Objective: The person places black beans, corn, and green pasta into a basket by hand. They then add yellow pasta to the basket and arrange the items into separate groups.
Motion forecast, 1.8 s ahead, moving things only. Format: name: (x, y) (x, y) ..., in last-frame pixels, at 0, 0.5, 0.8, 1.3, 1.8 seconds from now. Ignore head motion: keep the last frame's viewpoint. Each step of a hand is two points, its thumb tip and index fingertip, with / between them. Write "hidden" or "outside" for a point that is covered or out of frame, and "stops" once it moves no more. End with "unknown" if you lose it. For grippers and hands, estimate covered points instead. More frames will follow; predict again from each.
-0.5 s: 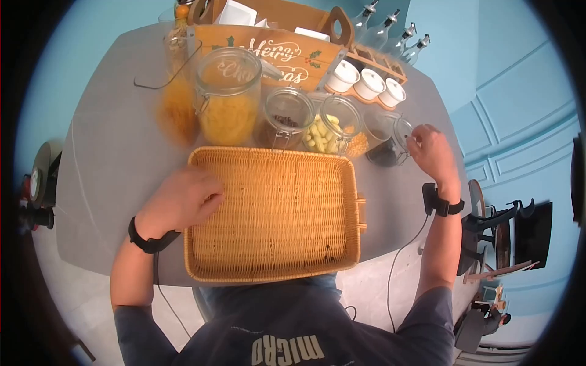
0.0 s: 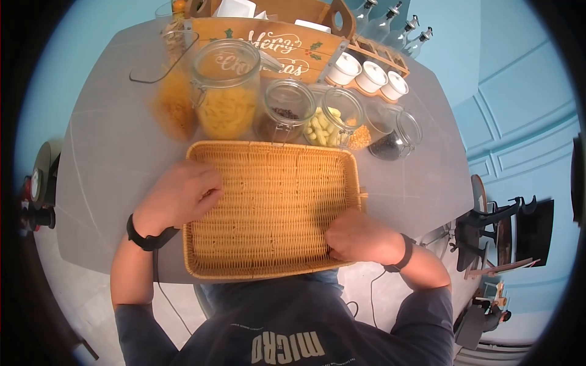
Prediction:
right hand: (337, 246)/(344, 243) (332, 244)/(341, 241) (331, 245)/(337, 245) (418, 131)/(424, 137) (337, 248)/(341, 245)

